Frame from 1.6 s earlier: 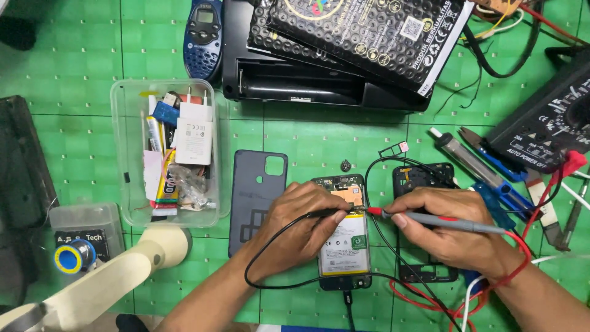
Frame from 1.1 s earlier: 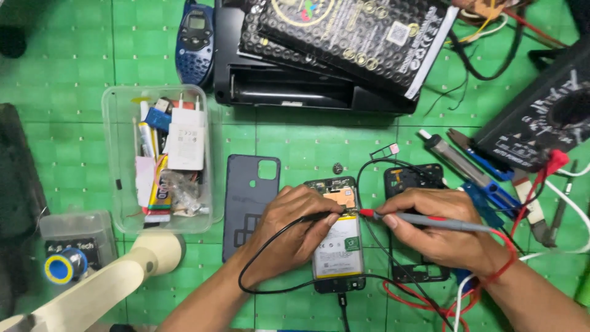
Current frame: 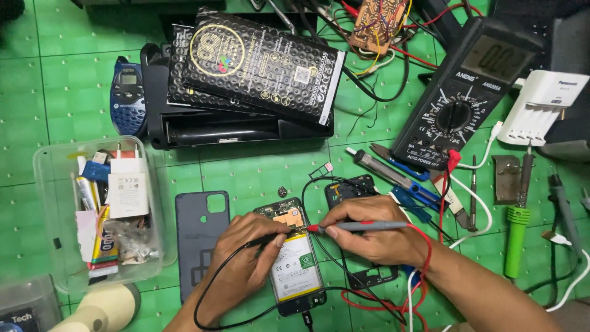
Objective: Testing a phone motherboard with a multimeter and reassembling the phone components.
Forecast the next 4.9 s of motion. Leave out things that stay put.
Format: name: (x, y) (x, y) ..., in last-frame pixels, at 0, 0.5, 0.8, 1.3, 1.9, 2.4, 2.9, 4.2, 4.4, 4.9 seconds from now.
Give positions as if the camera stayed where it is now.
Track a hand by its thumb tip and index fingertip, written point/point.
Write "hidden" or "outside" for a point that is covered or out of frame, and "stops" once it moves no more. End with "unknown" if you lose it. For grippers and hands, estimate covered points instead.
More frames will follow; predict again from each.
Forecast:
red and grey multimeter probe: (357, 226) (358, 226) (358, 225) (359, 226) (360, 227) (361, 226) (361, 227) (365, 217) stops
left hand: (282, 239)/(285, 229) (281, 237)/(285, 228) (279, 237)/(283, 230) (277, 238)/(282, 230) (279, 239)/(284, 233) (279, 239)/(283, 234) (279, 239)/(283, 234) (272, 236)/(280, 226) stops
right hand: (327, 229)/(324, 226) (330, 229)/(325, 226) (329, 230)/(326, 225) (329, 231)/(326, 226) (329, 232)/(326, 228) (329, 230)/(326, 226) (329, 231)/(326, 227) (335, 222)/(331, 216) stops

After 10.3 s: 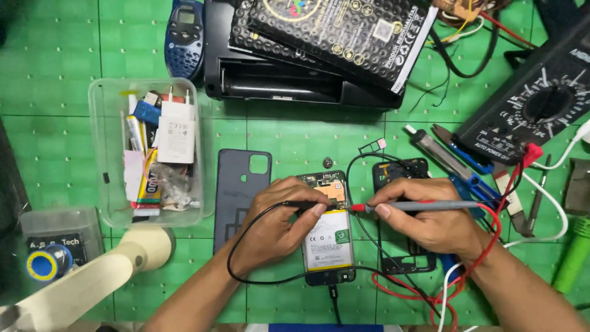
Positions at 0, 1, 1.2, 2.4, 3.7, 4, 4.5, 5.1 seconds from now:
red and grey multimeter probe: (414, 206) (413, 206) (415, 204) (397, 165) stops
right hand: (380, 204)/(373, 204) (378, 207)/(373, 201) (380, 206)/(375, 200) (369, 170)/(369, 186) (365, 173)/(369, 194) stops

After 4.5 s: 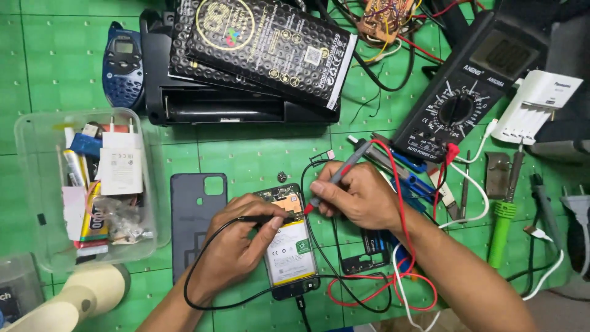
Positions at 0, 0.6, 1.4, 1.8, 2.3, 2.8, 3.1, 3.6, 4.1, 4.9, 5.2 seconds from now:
black multimeter probe: (260, 219) (260, 219) (260, 219) (260, 219) (262, 219) (262, 219) (261, 218) (261, 219) (261, 219) (260, 220) (245, 212)
left hand: (279, 220)/(284, 214) (280, 220)/(283, 215) (280, 221)/(284, 215) (280, 221)/(284, 214) (279, 218)/(284, 213) (278, 218)/(285, 212) (277, 218)/(285, 212) (276, 218)/(285, 214) (278, 218)/(285, 213) (279, 221)/(282, 215) (264, 213)/(273, 204)

